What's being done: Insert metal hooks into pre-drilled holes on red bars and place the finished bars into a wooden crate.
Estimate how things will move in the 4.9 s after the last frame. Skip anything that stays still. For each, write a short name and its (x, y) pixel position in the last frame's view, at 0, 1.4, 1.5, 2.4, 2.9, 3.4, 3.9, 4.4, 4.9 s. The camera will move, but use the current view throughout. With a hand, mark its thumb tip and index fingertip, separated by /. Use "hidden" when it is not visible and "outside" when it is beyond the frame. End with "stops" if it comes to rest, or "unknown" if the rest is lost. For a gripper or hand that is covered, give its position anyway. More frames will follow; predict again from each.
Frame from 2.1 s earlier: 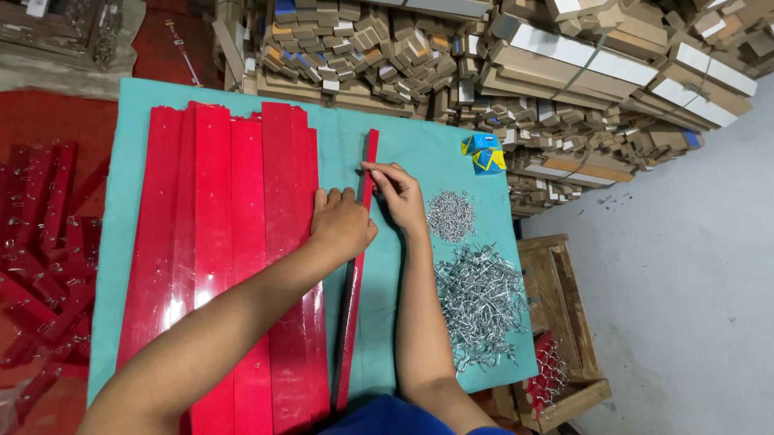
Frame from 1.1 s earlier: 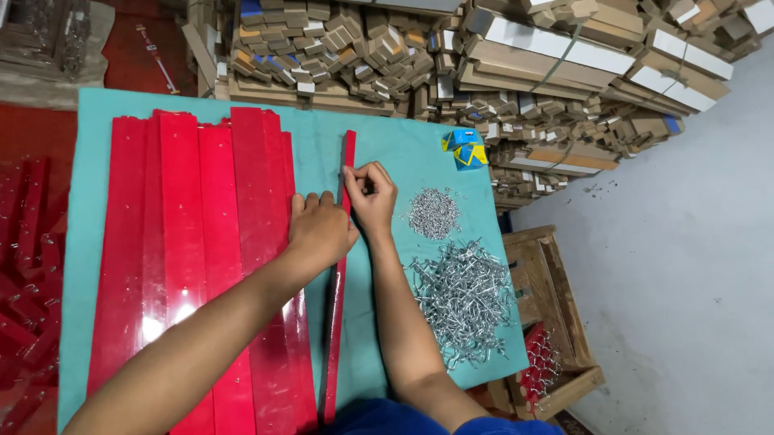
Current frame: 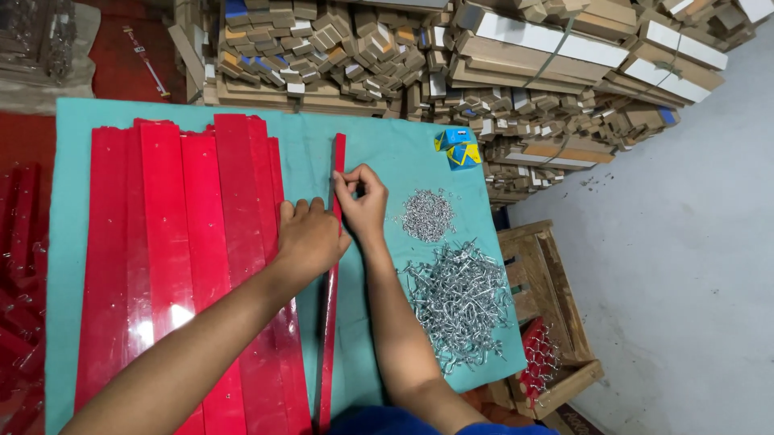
red wooden bar: (331, 278) (335, 275) (335, 276) (332, 257) (338, 233) (340, 226) (342, 217) stops
small metal screw eye: (340, 176) (351, 177) (352, 178) (355, 154) stops
small metal screw eye: hidden hidden hidden hidden hidden hidden (439, 224) (350, 294) (343, 287)
left hand: (341, 233)/(324, 232) (349, 251)/(325, 252) (348, 253)/(325, 251) (343, 253)/(315, 254) (347, 227)/(322, 233) (352, 239)/(339, 188) (333, 297)/(356, 208) stops
right hand: (335, 175)/(342, 180) (341, 172)/(347, 181) (340, 173)/(347, 180) (370, 194)/(376, 182) (457, 248)/(461, 247) (424, 233)/(424, 229) (436, 222)/(441, 225) (353, 297)/(355, 291) (346, 291)/(345, 281)

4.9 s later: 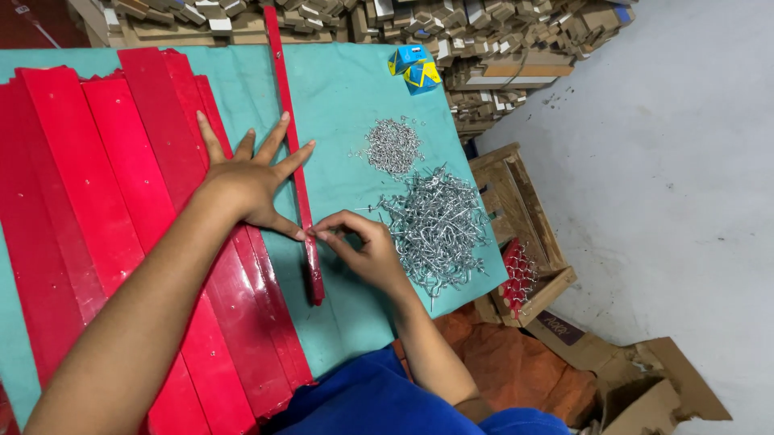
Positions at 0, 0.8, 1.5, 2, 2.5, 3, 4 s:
right hand: (315, 235)/(312, 226) (313, 244)/(316, 238) (312, 245)/(322, 250) (313, 255)/(311, 234) (308, 241)/(317, 245) (310, 249)/(306, 243) (306, 246)/(319, 249)

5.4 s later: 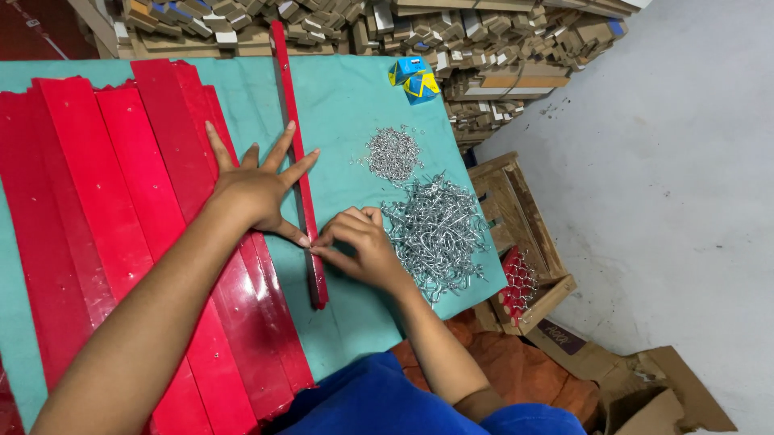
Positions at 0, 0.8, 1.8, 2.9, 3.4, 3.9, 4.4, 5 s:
red wooden bar: (300, 164) (300, 164) (300, 164) (299, 160) (299, 160) (283, 164) (293, 162) (298, 158)
metal screw hook: hidden hidden hidden hidden hidden (383, 210) (417, 176) (335, 285)
left hand: (307, 252)/(316, 152) (285, 247)/(316, 154) (284, 250)/(315, 153) (283, 249)/(314, 154) (291, 253)/(318, 157) (272, 241)/(290, 153) (288, 242)/(288, 146) (300, 255)/(294, 147)
right hand: (310, 251)/(319, 246) (310, 248)/(319, 247) (310, 254)/(311, 244) (310, 246)/(324, 252) (316, 246)/(325, 257) (381, 224)/(382, 211) (413, 180)/(415, 179) (345, 288)/(337, 291)

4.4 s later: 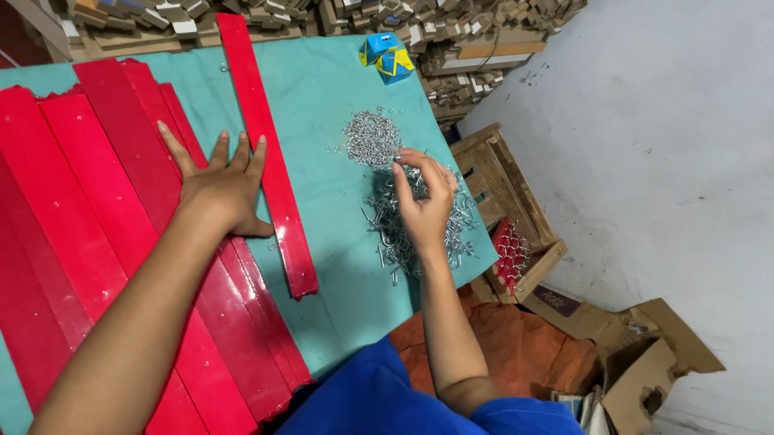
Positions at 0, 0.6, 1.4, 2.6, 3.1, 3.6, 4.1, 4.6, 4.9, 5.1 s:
metal screw hook: (397, 160) (325, 279) (319, 274) (316, 274) (311, 280) stops
metal screw hook: hidden hidden hidden hidden (372, 189) (389, 187) (410, 149) (365, 177) (321, 209) (307, 208)
left hand: (273, 240)/(262, 141) (287, 252)/(268, 142) (284, 251)/(269, 139) (287, 254)/(270, 142) stops
right hand: (394, 164)/(395, 163) (336, 280)/(329, 284) (329, 272)/(322, 276) (315, 278)/(320, 277) (372, 195)/(374, 184) (398, 189)/(398, 188) (424, 152)/(425, 150) (370, 177)/(364, 174) (311, 224)/(314, 219) (300, 220)/(302, 213)

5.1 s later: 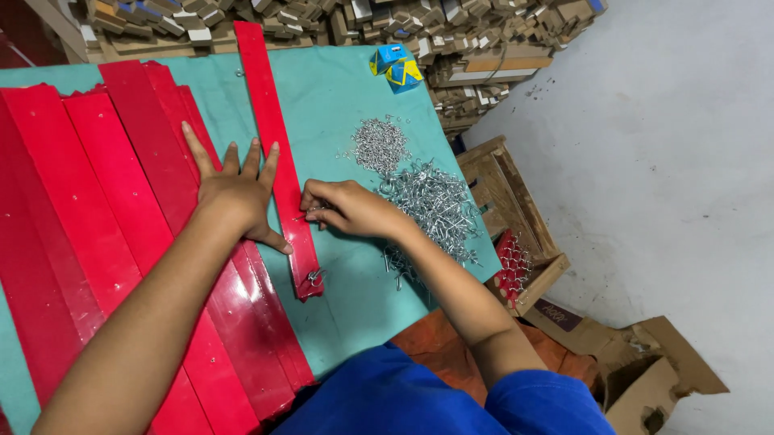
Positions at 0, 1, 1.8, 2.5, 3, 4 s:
red wooden bar: (281, 161) (279, 160) (281, 161) (277, 162) (277, 160) (295, 182)
metal screw hook: (313, 208) (300, 195) (304, 194) (308, 220) (318, 248) (318, 248)
left hand: (288, 256)/(276, 146) (287, 258)/(276, 145) (287, 256)/(276, 146) (284, 257)/(273, 149) (284, 257)/(272, 152) (299, 251)/(287, 174)
right hand: (306, 218)/(308, 212) (305, 218)/(314, 218) (301, 218)/(308, 216) (292, 227)/(279, 219) (395, 196)/(381, 175) (371, 167)/(371, 158)

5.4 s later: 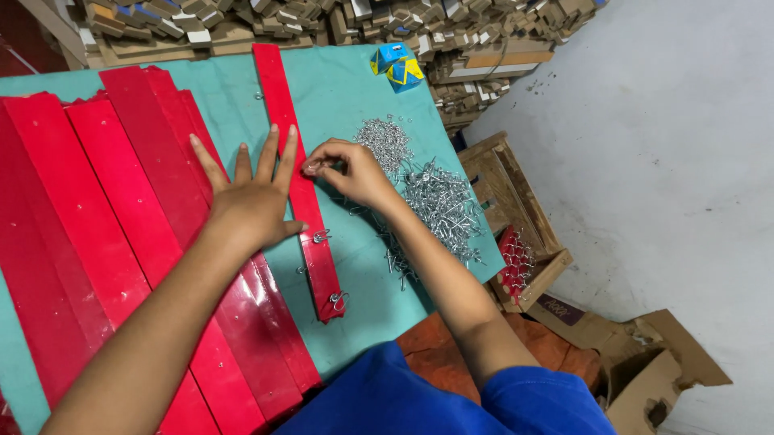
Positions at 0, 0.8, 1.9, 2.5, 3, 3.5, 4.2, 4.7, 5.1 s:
red wooden bar: (300, 181) (298, 182) (306, 214) stops
metal screw hook: (312, 167) (294, 191) stops
metal screw hook: hidden (349, 200) (307, 147) (305, 144) (303, 136) (298, 136) (290, 136) stops
left hand: (303, 229)/(291, 131) (300, 239)/(302, 150) (315, 209)/(277, 145) (306, 210)/(283, 151) (301, 210)/(283, 151) (301, 212)/(270, 146) (296, 211)/(274, 130) (293, 208)/(277, 129) (291, 210)/(277, 137)
right hand: (306, 174)/(304, 166) (351, 207)/(348, 189) (306, 143)/(296, 137) (307, 141)/(301, 138) (311, 127)/(308, 128) (290, 142)/(283, 134) (310, 140)/(294, 107) (297, 134)/(286, 119) (304, 148)/(296, 115)

